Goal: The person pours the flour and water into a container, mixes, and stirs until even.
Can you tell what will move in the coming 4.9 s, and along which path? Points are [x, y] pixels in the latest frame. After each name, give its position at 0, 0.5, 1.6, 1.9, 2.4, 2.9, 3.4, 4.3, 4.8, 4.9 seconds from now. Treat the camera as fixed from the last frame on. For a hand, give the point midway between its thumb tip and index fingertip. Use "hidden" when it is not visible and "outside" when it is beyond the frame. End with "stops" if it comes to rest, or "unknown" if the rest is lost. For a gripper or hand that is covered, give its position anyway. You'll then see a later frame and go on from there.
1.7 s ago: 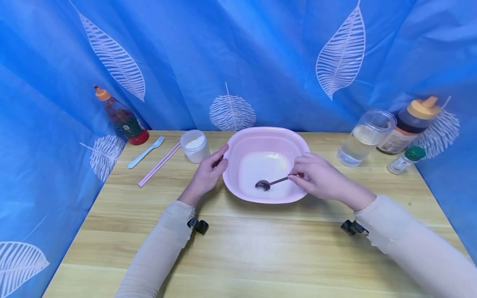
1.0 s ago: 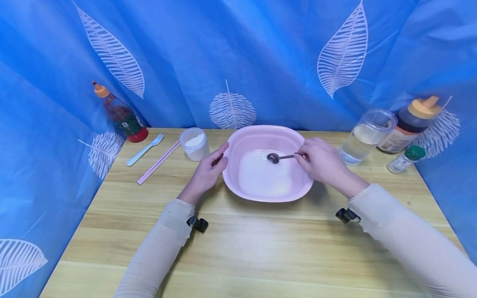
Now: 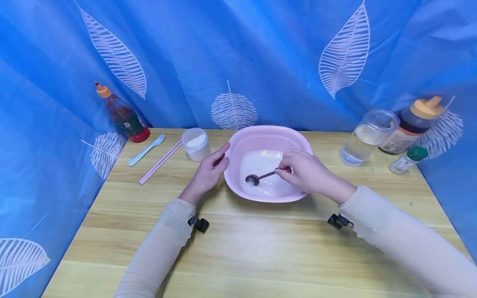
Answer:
brown long-handled spoon: [267, 175] [278, 157] [273, 176] [273, 163] [296, 154] [286, 160] [289, 160] [281, 161] [276, 169] [278, 169]
right hand: [279, 175] [288, 157] [287, 173] [286, 162] [307, 154] [299, 159] [300, 158] [294, 160] [292, 167] [292, 166]

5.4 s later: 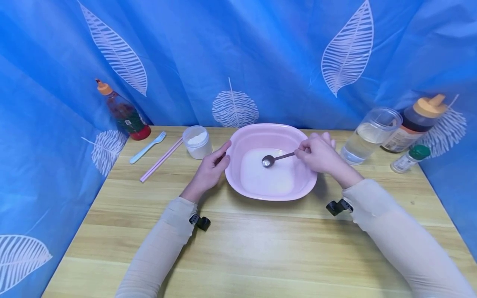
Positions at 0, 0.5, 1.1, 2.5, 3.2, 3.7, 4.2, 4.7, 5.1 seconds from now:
brown long-handled spoon: [285, 156] [276, 168] [283, 157] [274, 161] [284, 153] [300, 171] [271, 166] [298, 158] [286, 166]
right hand: [298, 156] [291, 166] [297, 158] [288, 161] [297, 154] [313, 168] [285, 164] [312, 157] [303, 164]

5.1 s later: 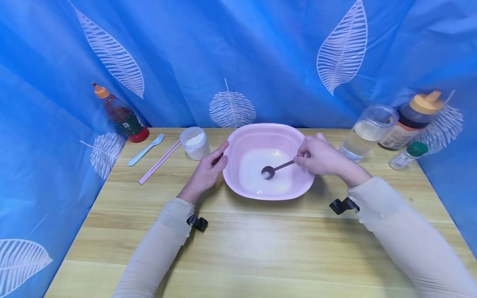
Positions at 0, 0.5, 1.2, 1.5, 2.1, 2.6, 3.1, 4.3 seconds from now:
brown long-handled spoon: [283, 166] [296, 156] [276, 177] [296, 159] [284, 175] [294, 157] [270, 162] [296, 153]
right hand: [299, 164] [309, 154] [291, 172] [308, 157] [299, 172] [308, 157] [283, 163] [310, 154]

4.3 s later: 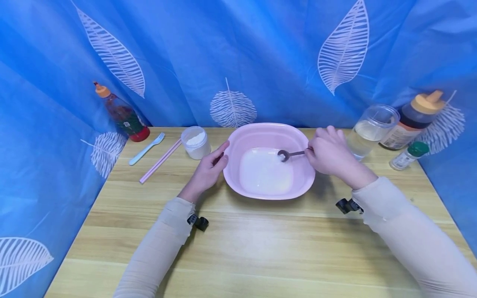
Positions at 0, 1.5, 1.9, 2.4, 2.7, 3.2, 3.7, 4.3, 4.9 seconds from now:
brown long-handled spoon: [297, 153] [295, 156] [284, 171] [281, 153] [294, 158] [269, 162] [294, 155] [277, 154] [289, 148]
right hand: [311, 154] [308, 158] [298, 168] [296, 155] [307, 160] [283, 162] [307, 157] [288, 155] [299, 146]

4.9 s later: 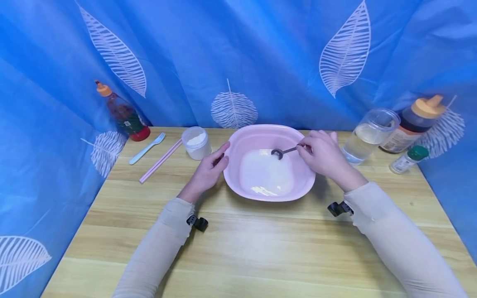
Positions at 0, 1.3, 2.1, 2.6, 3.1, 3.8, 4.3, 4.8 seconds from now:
brown long-handled spoon: [290, 150] [287, 156] [293, 172] [281, 156] [273, 180] [277, 160] [285, 177] [296, 171]
right hand: [299, 148] [296, 157] [304, 172] [290, 159] [288, 182] [288, 165] [298, 179] [310, 177]

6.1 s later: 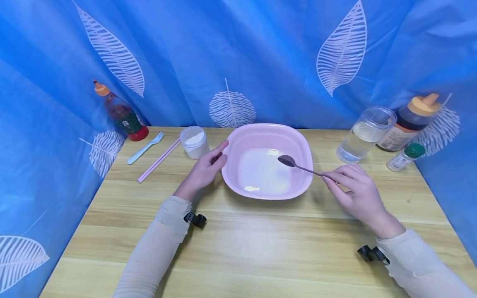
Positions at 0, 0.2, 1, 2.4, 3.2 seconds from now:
brown long-handled spoon: [307, 171] [308, 168] [331, 168] [354, 204] [355, 204]
right hand: [325, 179] [328, 177] [354, 180] [376, 219] [378, 215]

